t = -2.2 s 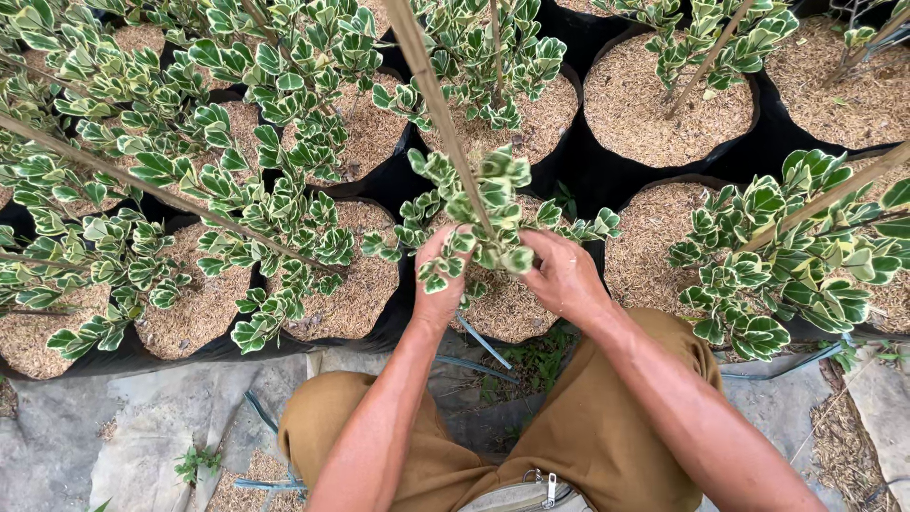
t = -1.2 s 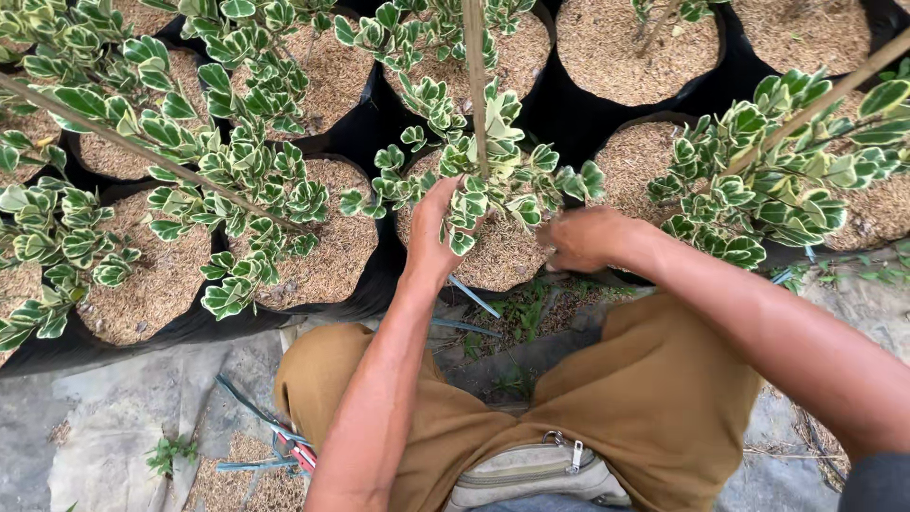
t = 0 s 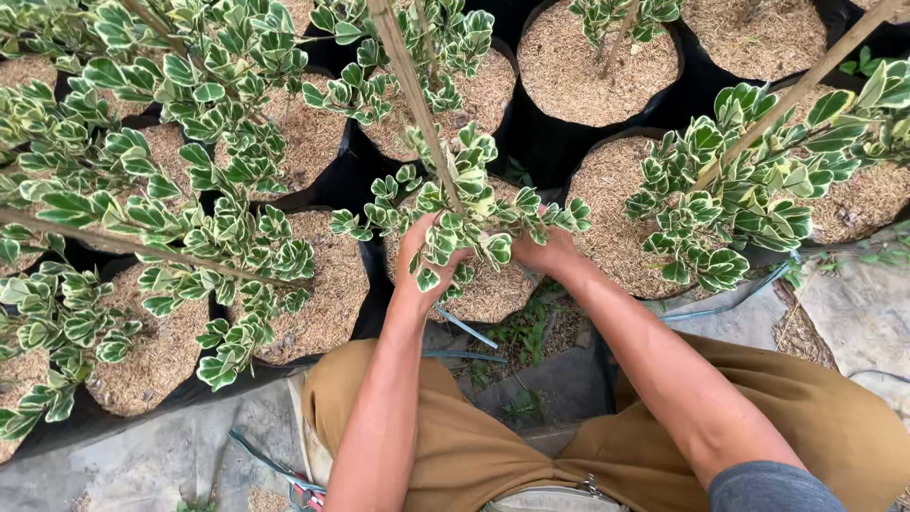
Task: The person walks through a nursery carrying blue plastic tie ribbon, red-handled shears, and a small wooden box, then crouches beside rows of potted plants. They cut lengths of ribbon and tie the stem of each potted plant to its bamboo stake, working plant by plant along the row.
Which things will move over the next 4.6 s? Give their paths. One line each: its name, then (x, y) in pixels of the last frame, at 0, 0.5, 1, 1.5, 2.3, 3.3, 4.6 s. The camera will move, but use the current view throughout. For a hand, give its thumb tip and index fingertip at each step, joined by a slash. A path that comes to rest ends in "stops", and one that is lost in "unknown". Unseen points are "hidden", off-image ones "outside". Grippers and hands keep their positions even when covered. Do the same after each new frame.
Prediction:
blue plastic tie ribbon: hidden hidden (517, 175) (511, 216) (502, 277) (487, 237) hidden
left hand: (473, 251)/(460, 220) (465, 247)/(457, 225) (462, 238)/(458, 220) (464, 220)/(454, 211) (465, 211)/(449, 200) (432, 229)/(432, 206) (455, 206)/(449, 195)
right hand: (489, 241)/(497, 223) (498, 221)/(496, 211) (551, 184)/(539, 178) (521, 239)/(519, 238) (494, 250)/(487, 243) (515, 250)/(515, 247) (475, 204)/(480, 201)

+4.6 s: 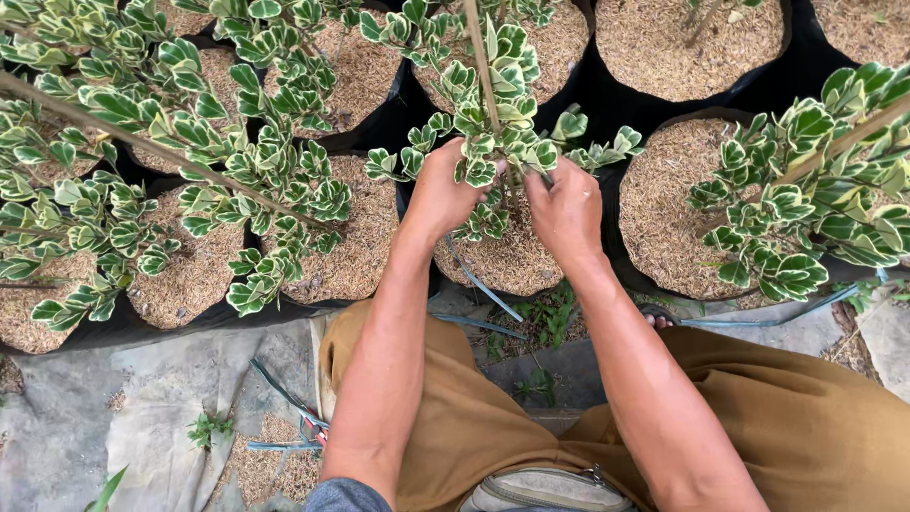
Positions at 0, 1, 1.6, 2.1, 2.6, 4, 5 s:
blue plastic tie ribbon: hidden hidden (535, 190) (538, 198) hidden (453, 265) (443, 285)
left hand: (506, 166)/(501, 153) (493, 156)/(491, 142) (503, 183)/(503, 161) (489, 183)/(496, 165) (474, 183)/(485, 167) (494, 196)/(495, 191) (494, 202)/(489, 202)
right hand: (528, 166)/(533, 164) (517, 150)/(506, 169) (543, 197)/(545, 205) (545, 197)/(550, 197) (520, 180)/(521, 172) (505, 208)/(502, 211) (505, 215)/(503, 216)

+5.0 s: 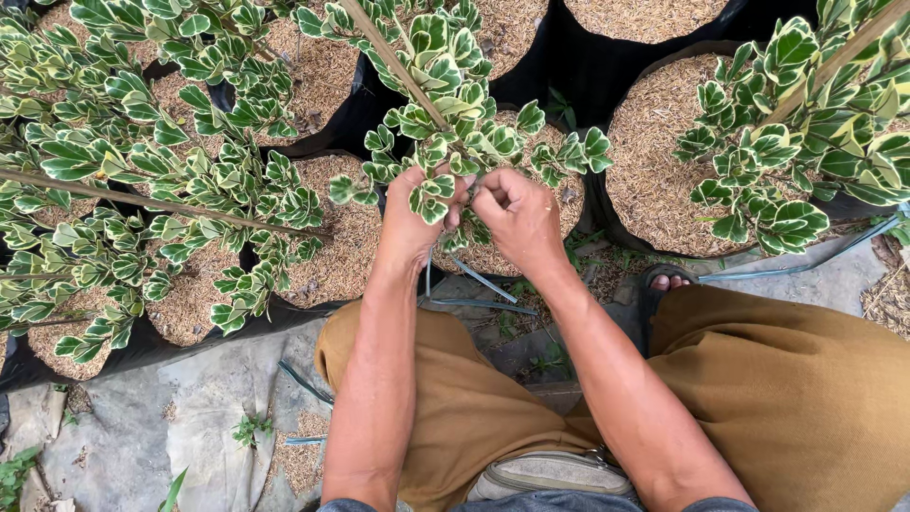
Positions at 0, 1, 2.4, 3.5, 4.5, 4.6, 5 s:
blue plastic tie ribbon: (428, 273) hidden hidden (481, 176) (502, 167) (505, 165) (476, 178)
left hand: (467, 180)/(463, 181) (463, 186)/(458, 180) (468, 178)/(461, 166) (464, 180)/(460, 167) (442, 181)/(441, 177) (451, 191)/(448, 184) (467, 191)/(472, 175)
right hand: (482, 192)/(482, 193) (473, 164)/(479, 157) (473, 159)/(476, 145) (482, 184)/(487, 173) (511, 156)/(516, 163) (506, 168)/(509, 169) (485, 192)/(481, 178)

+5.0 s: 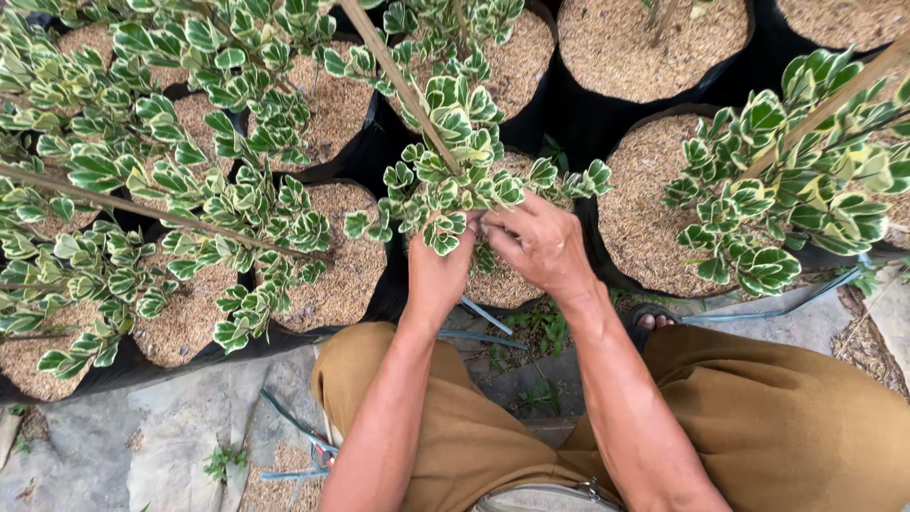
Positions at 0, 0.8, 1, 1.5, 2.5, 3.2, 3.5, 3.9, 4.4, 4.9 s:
red-handled cutter: hidden (332, 461) (332, 461) (332, 461) (332, 461) (332, 461) (313, 448) (332, 447) (364, 409) (550, 242)
blue plastic tie ribbon: (478, 216) (480, 214) (480, 214) (482, 212) hidden hidden (456, 256) (456, 256) hidden hidden
right hand: (488, 229)/(486, 216) (488, 203)/(487, 189) (489, 201)/(495, 197) (491, 216)/(489, 202) (538, 199)/(537, 196) (564, 204)/(553, 207) (566, 212)/(554, 212) (476, 255)/(461, 249) (346, 410)/(322, 344) (552, 254)/(572, 272)

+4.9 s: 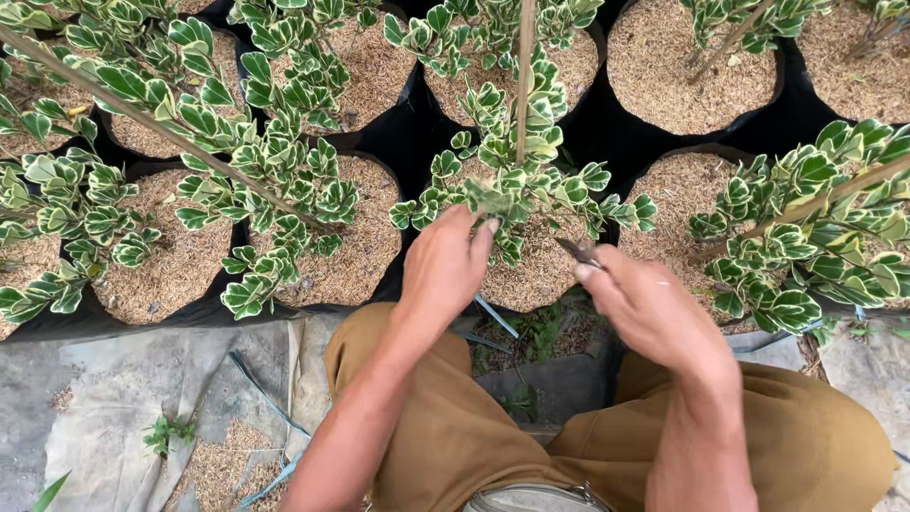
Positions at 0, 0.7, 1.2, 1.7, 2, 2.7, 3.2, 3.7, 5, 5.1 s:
red-handled cutter: (583, 257) (542, 267) (519, 272) (533, 269) (544, 266) stops
blue plastic tie ribbon: hidden hidden (428, 265) (531, 310) (613, 159) (541, 88) (634, 112) (595, 115) (622, 96) (584, 133)
left hand: (489, 224)/(474, 224) (501, 226)/(489, 223) (410, 211)/(413, 208) (496, 249)/(490, 223) (500, 157)/(498, 107) (508, 155)/(497, 122) (522, 171)/(500, 139) (499, 139)/(501, 131) (506, 146)/(502, 130) (510, 145)/(506, 129)
right hand: (586, 270)/(599, 289) (520, 219)/(534, 225) (521, 291)/(531, 266) (518, 282)/(499, 270) (577, 175)/(579, 155) (528, 110)/(509, 135) (598, 133)/(587, 141) (596, 140)/(591, 129) (551, 131)/(558, 110) (530, 166)/(540, 133)

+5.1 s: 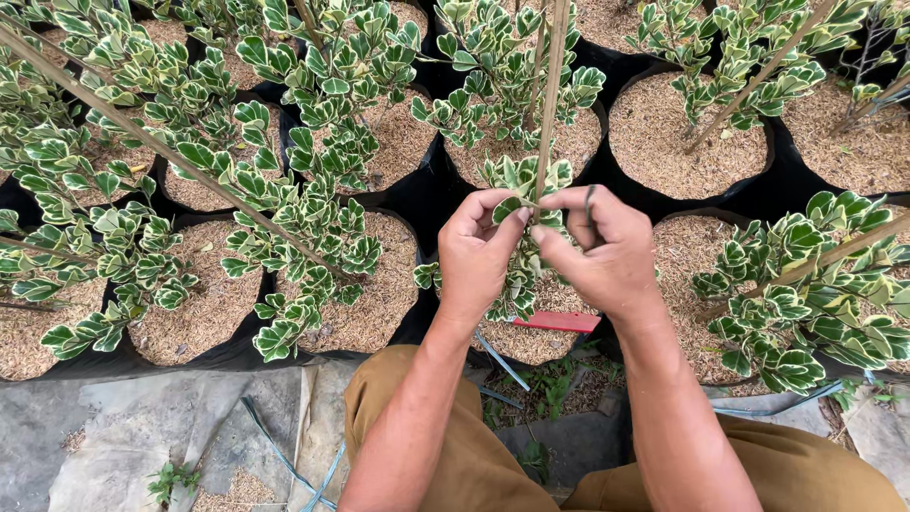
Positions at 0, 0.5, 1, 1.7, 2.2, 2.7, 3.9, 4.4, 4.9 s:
blue plastic tie ribbon: (589, 203) (611, 183) (621, 167) (540, 197) (530, 199) (524, 210) (532, 221) (548, 229) (518, 219)
left hand: (522, 212)/(518, 198) (517, 208)/(503, 183) (525, 213)/(528, 202) (527, 213)/(530, 201) (518, 207)/(518, 183) (523, 219)/(515, 211) (526, 226)/(532, 229) (495, 243)/(488, 239) (483, 234)/(489, 222)
right hand: (540, 231)/(549, 203) (566, 205)/(571, 201) (611, 188)/(600, 182) (559, 200)/(550, 176) (550, 208)/(540, 189) (553, 208)/(544, 186) (545, 240)/(552, 222) (558, 247)/(569, 241) (539, 257)/(547, 248)

